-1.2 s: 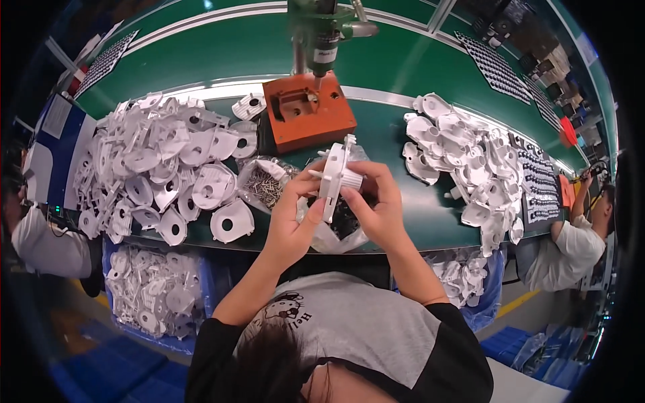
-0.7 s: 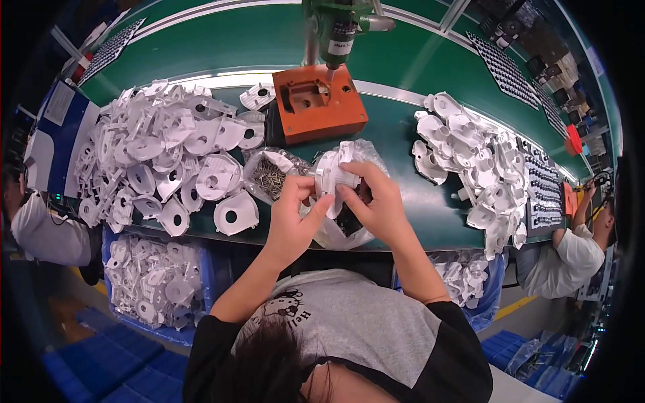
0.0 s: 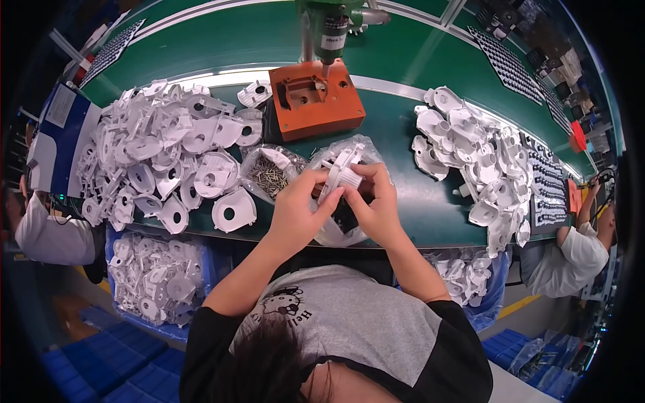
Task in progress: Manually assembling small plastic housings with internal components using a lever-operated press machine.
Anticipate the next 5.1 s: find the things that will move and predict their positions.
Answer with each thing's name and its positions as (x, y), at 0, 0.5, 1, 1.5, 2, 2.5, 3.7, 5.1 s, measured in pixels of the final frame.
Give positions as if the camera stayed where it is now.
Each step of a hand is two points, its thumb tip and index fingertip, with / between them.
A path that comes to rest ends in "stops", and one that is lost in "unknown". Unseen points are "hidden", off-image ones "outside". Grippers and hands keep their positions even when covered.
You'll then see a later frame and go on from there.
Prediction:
white plastic housing: (341, 172) (341, 156) (303, 90) stops
small black plastic component: hidden hidden hidden (379, 186) (363, 116) (324, 88) (319, 85) (319, 85)
left hand: (339, 191)/(328, 180) (323, 145)/(316, 135) (288, 73)/(293, 72) (298, 75)/(298, 73) (316, 113)/(301, 93) (321, 129)/(306, 99) (304, 112)/(308, 97) (314, 125)/(308, 97)
right hand: (342, 187)/(352, 168) (362, 180)/(373, 153) (387, 194)/(383, 183) (379, 192)/(380, 181) (362, 122)/(361, 108) (324, 82)/(327, 79) (278, 179)/(276, 174) (329, 80)/(331, 77)

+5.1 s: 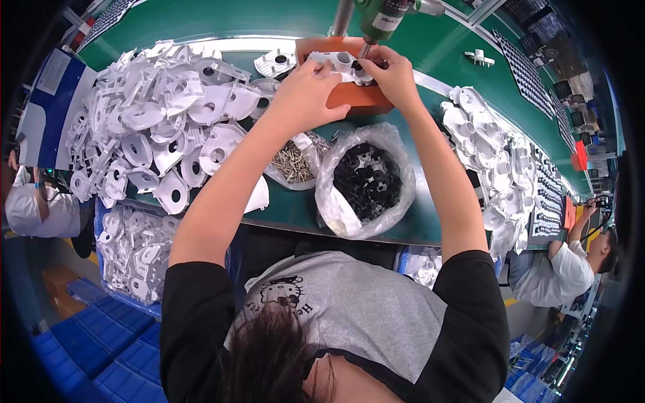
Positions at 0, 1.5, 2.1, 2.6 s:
white plastic housing: (341, 66) (341, 67) (336, 65) (279, 6)
metal press lever: hidden (488, 40) outside outside
left hand: (342, 106)/(338, 74) (333, 115)/(329, 80) (331, 70)/(329, 45) (286, 20)/(282, 4)
right hand: (363, 60)/(364, 58) (564, 112)/(544, 103) unknown

